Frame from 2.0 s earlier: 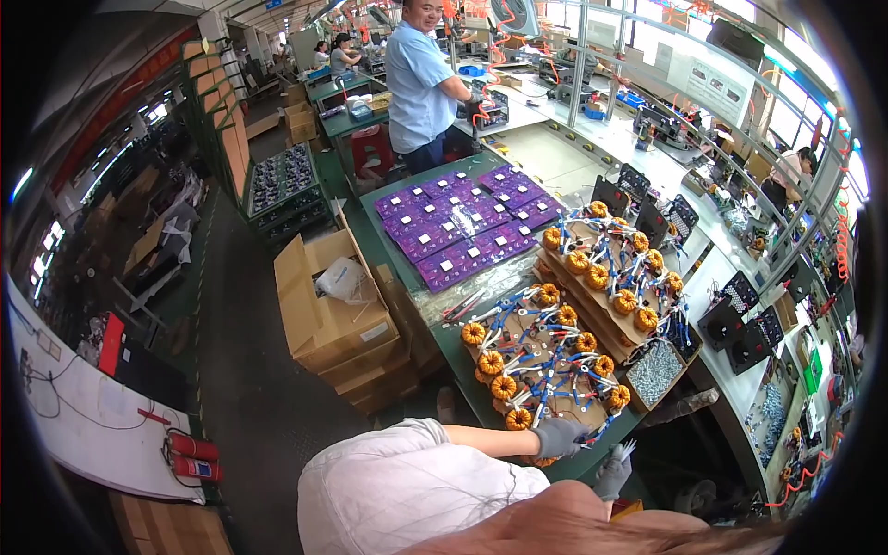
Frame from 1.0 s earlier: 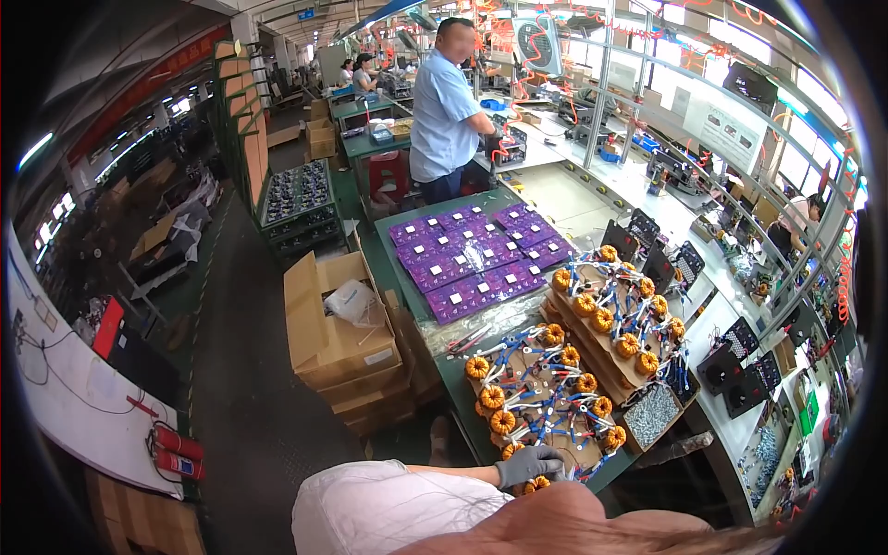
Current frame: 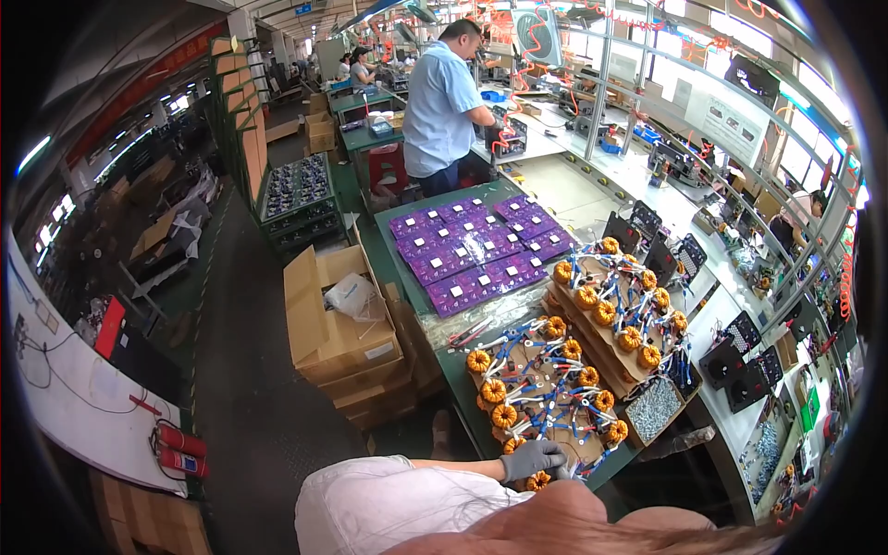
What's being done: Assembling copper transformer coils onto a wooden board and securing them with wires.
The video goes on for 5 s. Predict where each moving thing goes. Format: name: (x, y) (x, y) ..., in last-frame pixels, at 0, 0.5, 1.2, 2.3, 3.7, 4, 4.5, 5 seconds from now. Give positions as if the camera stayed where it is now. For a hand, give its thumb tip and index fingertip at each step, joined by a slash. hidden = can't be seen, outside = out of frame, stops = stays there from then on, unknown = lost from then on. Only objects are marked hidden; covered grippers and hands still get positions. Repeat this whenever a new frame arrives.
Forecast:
bunch of thin white plastic ties: (569, 469) (571, 478) (596, 485) (577, 465) (567, 455) (568, 452) (577, 458) (579, 457)
left hand: (563, 458)/(562, 459) (555, 460)/(553, 455) (539, 459)/(547, 446) (541, 458)/(547, 442) (544, 455)/(540, 450) stops
right hand: (562, 468)/(554, 476) (565, 480)/(557, 487) (582, 479)/(579, 481) (565, 466)/(565, 467) (552, 454)/(557, 455) (553, 453)/(558, 456) (563, 454)/(561, 457) (563, 455)/(563, 460)

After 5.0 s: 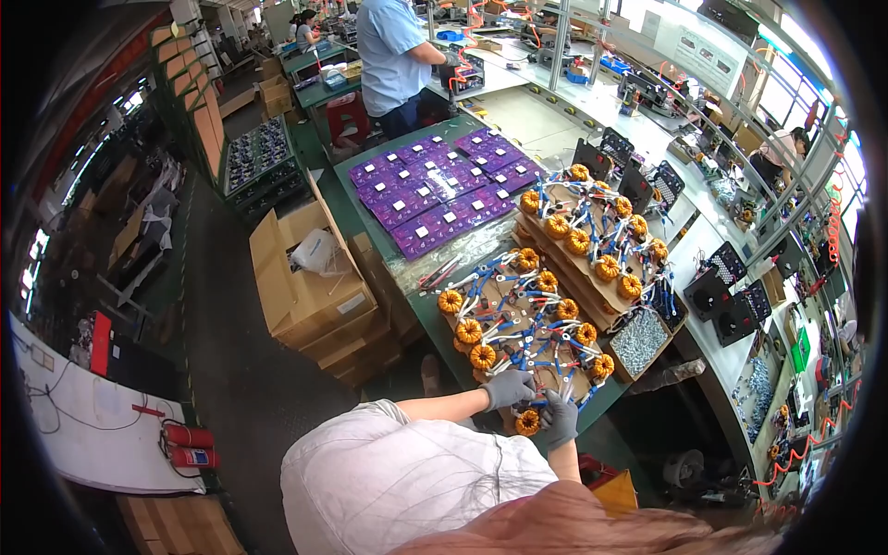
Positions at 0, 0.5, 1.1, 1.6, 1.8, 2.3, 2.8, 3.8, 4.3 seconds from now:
bunch of thin white plastic ties: (566, 393) (560, 396) (572, 395) (546, 396) (542, 395) (573, 394) (568, 383) (554, 347) (535, 347)
left hand: (534, 396)/(530, 393) (537, 391)/(537, 384) (538, 382)/(538, 380) (531, 390)/(533, 386) (521, 378)/(522, 373) (489, 357)/(491, 354) (507, 361)/(511, 344) (512, 366)/(509, 355) (513, 365)/(510, 352)
right hand: (550, 391)/(550, 396) (547, 389)/(546, 391) (567, 393)/(557, 395) (535, 396)/(531, 397) (515, 406)/(524, 393) (558, 387)/(550, 387) (552, 373)/(549, 377) (534, 352)/(535, 356) (519, 358)/(526, 358)

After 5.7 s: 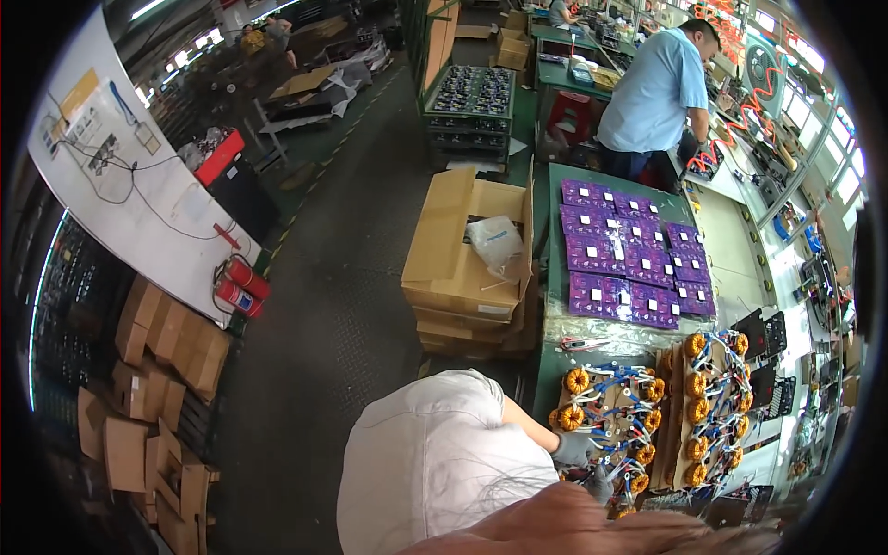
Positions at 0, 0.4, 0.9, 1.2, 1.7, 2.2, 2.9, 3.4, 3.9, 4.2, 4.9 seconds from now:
bunch of thin white plastic ties: hidden hidden hidden hidden hidden (628, 486) (615, 458) (616, 453) (620, 443) (618, 440) (608, 433)
left hand: (583, 465)/(582, 459) (582, 466)/(583, 460) (584, 462)/(585, 458) (582, 464)/(589, 459) (584, 472)/(592, 467) (589, 421)/(597, 413) (581, 427)/(591, 415) (585, 430)/(588, 423) (586, 432)/(592, 424) (585, 433)/(592, 422) (583, 429)/(582, 421)
right hand: (599, 460)/(594, 461) (594, 464)/(593, 464) (594, 460)/(593, 460) (596, 465)/(600, 460) (592, 474)/(598, 472) (627, 481)/(618, 476) (611, 451)/(599, 450) (605, 448)/(601, 453) (604, 440)/(601, 444) (602, 439)/(598, 442) (591, 426)/(591, 431)

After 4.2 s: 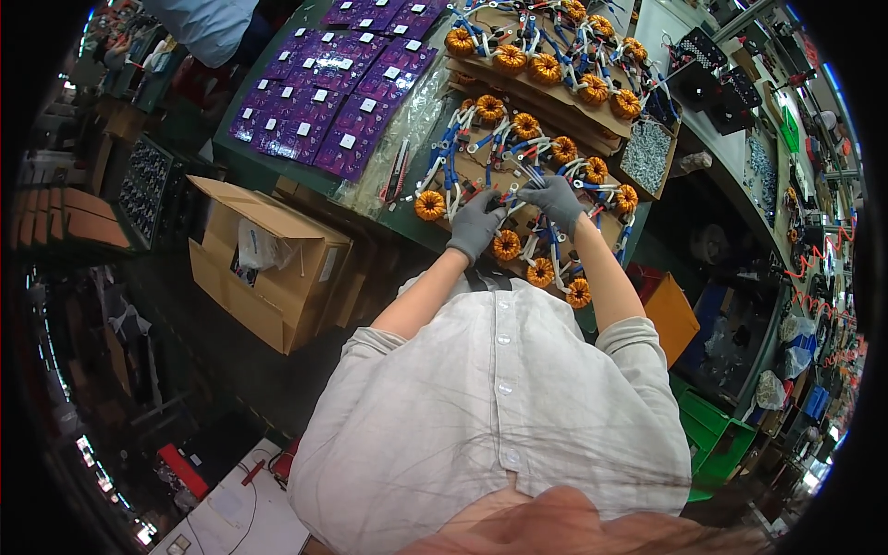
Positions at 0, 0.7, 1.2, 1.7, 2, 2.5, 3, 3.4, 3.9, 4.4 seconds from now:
bunch of thin white plastic ties: (531, 175) (516, 183) (520, 179) (527, 176) (525, 175) (529, 164) (508, 177) (489, 188) (505, 178) (503, 176)
left hand: (503, 210)/(496, 194) (498, 211)/(488, 205) (499, 206)/(501, 207) (502, 205)/(501, 204) (503, 202)/(498, 190) (473, 198)/(471, 177) (467, 197)/(459, 174) (471, 207)/(465, 187) (473, 191)/(466, 176) (472, 193)/(464, 179)
right hand: (520, 193)/(523, 197) (498, 201)/(504, 200) (510, 193)/(512, 199) (512, 190)/(513, 193) (512, 191)/(513, 189) (521, 170)/(517, 177) (497, 184)/(494, 186) (487, 198)/(484, 194) (502, 181)/(500, 182) (496, 182)/(500, 177)

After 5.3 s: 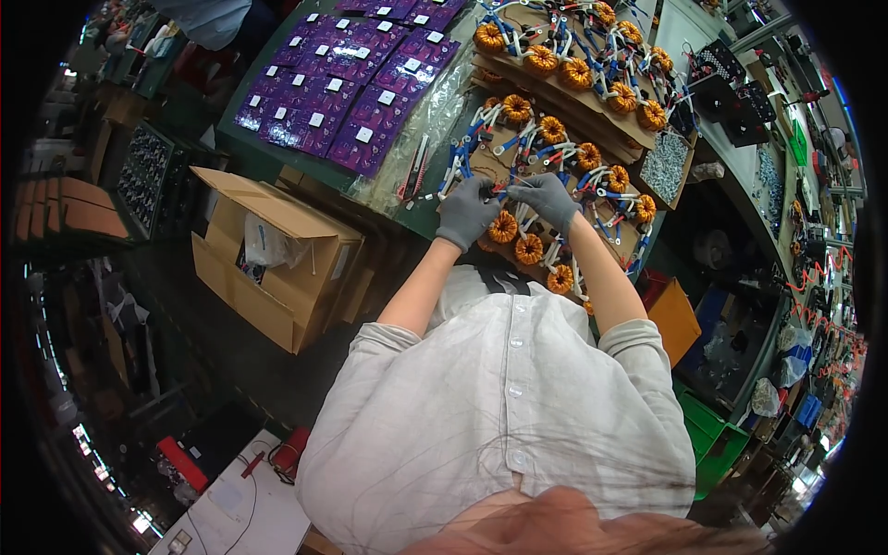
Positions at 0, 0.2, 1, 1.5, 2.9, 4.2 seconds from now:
bunch of thin white plastic ties: (522, 180) (524, 182) (520, 179) (519, 186) (520, 175) (553, 159)
left hand: (494, 198)/(488, 185) (496, 197)/(488, 185) (496, 201)/(490, 185) (491, 203)/(487, 187) (494, 195)/(490, 194) (489, 137)/(494, 137)
right hand: (510, 190)/(512, 195) (515, 189)/(517, 194) (506, 189)/(507, 194) (506, 192)/(508, 192) (505, 184)/(503, 185) (543, 158)/(540, 165)

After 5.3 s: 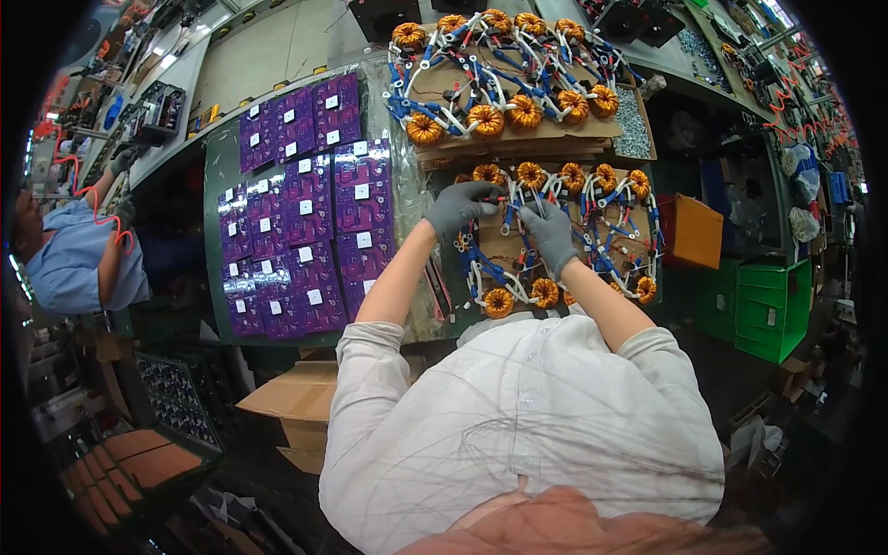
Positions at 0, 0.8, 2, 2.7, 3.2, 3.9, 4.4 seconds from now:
bunch of thin white plastic ties: (534, 203) (518, 192) (524, 179) (530, 179) (523, 186) (568, 201) (546, 194)
left hand: (495, 211)/(498, 194) (497, 205)/(495, 185) (493, 190)/(494, 184) (492, 191)/(490, 190) (507, 202)/(505, 182) (519, 225)/(543, 205) (514, 206)/(529, 187)
right hand: (523, 209)/(523, 211) (505, 197)/(508, 201) (513, 188)/(507, 189) (513, 184)/(510, 182) (508, 194)/(508, 197) (564, 207)/(559, 209) (539, 200)/(539, 194)

